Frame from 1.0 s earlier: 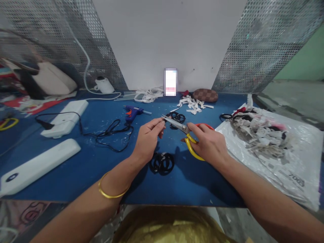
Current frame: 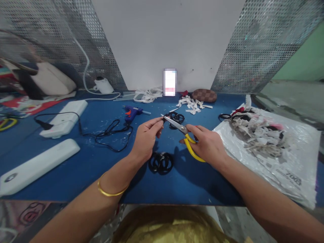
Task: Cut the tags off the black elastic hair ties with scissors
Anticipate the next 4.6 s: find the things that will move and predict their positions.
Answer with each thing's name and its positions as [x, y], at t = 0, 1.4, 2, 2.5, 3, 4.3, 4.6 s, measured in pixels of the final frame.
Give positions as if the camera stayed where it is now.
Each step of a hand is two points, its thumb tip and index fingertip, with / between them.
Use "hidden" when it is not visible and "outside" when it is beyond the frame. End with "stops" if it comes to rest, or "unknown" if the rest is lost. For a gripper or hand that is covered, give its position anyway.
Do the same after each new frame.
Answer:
scissors with yellow and red handles: [185, 132] [185, 133] [198, 125] [195, 128] [194, 129] [185, 134] [185, 135]
black elastic hair tie: [163, 121] [155, 120] [179, 143] [182, 142] [180, 143] [166, 127] [166, 127]
left hand: [165, 121]/[168, 121] [162, 118]/[160, 123] [184, 137]/[185, 147] [182, 139]/[182, 138] [183, 142]/[180, 142] [165, 124]/[166, 126] [165, 126]/[165, 127]
right hand: [185, 137]/[186, 129] [185, 138]/[186, 126] [184, 137]/[186, 120] [185, 137]/[186, 125] [183, 138]/[185, 125] [181, 141]/[185, 127] [181, 142]/[185, 128]

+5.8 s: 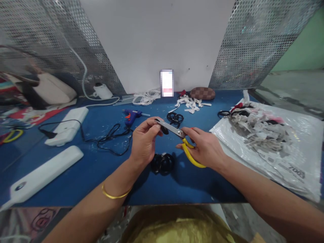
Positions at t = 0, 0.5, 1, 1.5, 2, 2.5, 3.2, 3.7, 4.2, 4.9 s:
scissors with yellow and red handles: [183, 136] [183, 136] [183, 136] [183, 136] [189, 131] [201, 122] [194, 126] [191, 127] [194, 129] [198, 125]
black elastic hair tie: [163, 128] [163, 127] [164, 128] [166, 130] [178, 137] [188, 128] [185, 133] [184, 134] [179, 139] [181, 136]
left hand: [161, 127]/[160, 128] [161, 125]/[160, 127] [162, 126]/[161, 126] [166, 128]/[164, 130] [180, 136]/[180, 138] [160, 124]/[160, 122] [162, 129]/[159, 126] [163, 141]/[159, 142] unknown
right hand: [176, 147]/[181, 132] [177, 145]/[182, 133] [179, 143]/[182, 132] [181, 142]/[182, 131] [177, 144]/[180, 130] [188, 127]/[193, 118] [185, 135]/[187, 123] [185, 137]/[184, 125] [183, 137]/[183, 126] [188, 128]/[188, 120]

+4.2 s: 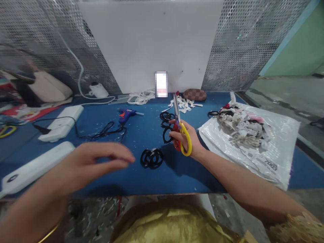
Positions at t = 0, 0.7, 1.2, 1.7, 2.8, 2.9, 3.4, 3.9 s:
scissors with yellow and red handles: [180, 126] [184, 122] [193, 119] [180, 126] [164, 135] stops
black elastic hair tie: [167, 135] [169, 133] [176, 119] [199, 114] stops
white plastic bag heaped with fabric scraps: [252, 138] [252, 138] [252, 138] [252, 138] [252, 138] [252, 138] [246, 134] [240, 136]
right hand: [169, 133]/[171, 123] [175, 125]/[176, 118] [182, 119]/[187, 113] [167, 132]/[172, 124] [166, 147]/[168, 128] [169, 150]/[171, 130] [240, 134]/[257, 127] [225, 114]/[225, 105]

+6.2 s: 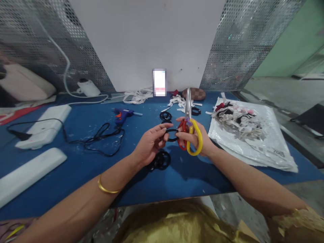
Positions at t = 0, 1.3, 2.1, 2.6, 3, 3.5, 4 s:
scissors with yellow and red handles: [189, 124] [191, 125] [185, 125] [178, 130] [178, 131] stops
black elastic hair tie: [172, 135] [175, 133] [176, 145] [156, 121] [154, 121] [155, 123] [157, 124]
left hand: [169, 129]/[173, 127] [176, 138]/[175, 135] [179, 143]/[179, 147] [159, 122]/[159, 124] [159, 122]/[158, 125] [159, 123]/[158, 125] [161, 124]/[159, 126]
right hand: [176, 135]/[179, 122] [179, 130]/[180, 122] [174, 134]/[176, 125] [175, 140]/[177, 124] [177, 138]/[178, 124] [173, 141]/[176, 126] [172, 143]/[175, 129]

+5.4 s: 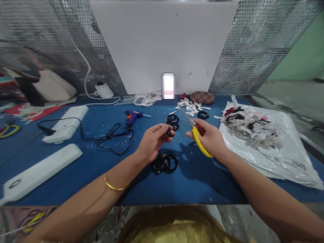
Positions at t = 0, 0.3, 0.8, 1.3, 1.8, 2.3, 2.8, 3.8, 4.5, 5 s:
scissors with yellow and red handles: [194, 128] [188, 131] [196, 129] [196, 130] [194, 131] stops
black elastic hair tie: [171, 131] [171, 127] [180, 138] [182, 136] [181, 136] [181, 138] [179, 141] [179, 138] [180, 147] [180, 145]
left hand: [170, 125]/[172, 129] [170, 125]/[171, 127] [176, 131]/[181, 136] [178, 133]/[179, 137] [178, 132]/[180, 136] [184, 144]/[182, 142] [183, 139]/[178, 145] [182, 138]/[180, 138] stops
right hand: [187, 133]/[190, 125] [185, 139]/[187, 124] [185, 138]/[184, 126] [186, 136]/[184, 126] [185, 137]/[183, 129] [184, 137]/[182, 130] [182, 143]/[185, 126] [184, 143]/[185, 128] stops

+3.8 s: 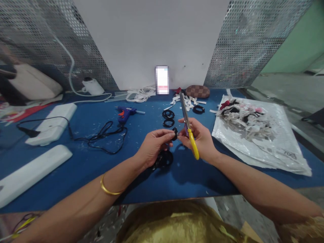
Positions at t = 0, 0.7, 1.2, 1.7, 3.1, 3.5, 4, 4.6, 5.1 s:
scissors with yellow and red handles: [188, 128] [186, 130] [188, 128] [187, 132] [183, 132] [184, 133] [183, 132] [186, 128] [210, 111]
black elastic hair tie: [174, 134] [175, 143] [175, 141] [177, 143] [159, 134] [158, 135] [159, 134] [174, 141] [185, 110]
left hand: [176, 134]/[174, 134] [177, 136]/[176, 135] [177, 137]/[176, 133] [178, 138]/[177, 136] [165, 127]/[165, 131] [167, 127]/[164, 133] [166, 127]/[163, 130] [177, 137]/[176, 132] [172, 134]/[171, 131]
right hand: [178, 139]/[179, 123] [180, 139]/[180, 123] [180, 138]/[181, 122] [179, 139]/[181, 124] [180, 142]/[180, 123] [181, 144]/[180, 127] [180, 142]/[179, 129] [177, 141]/[178, 126] [195, 114]/[202, 109]

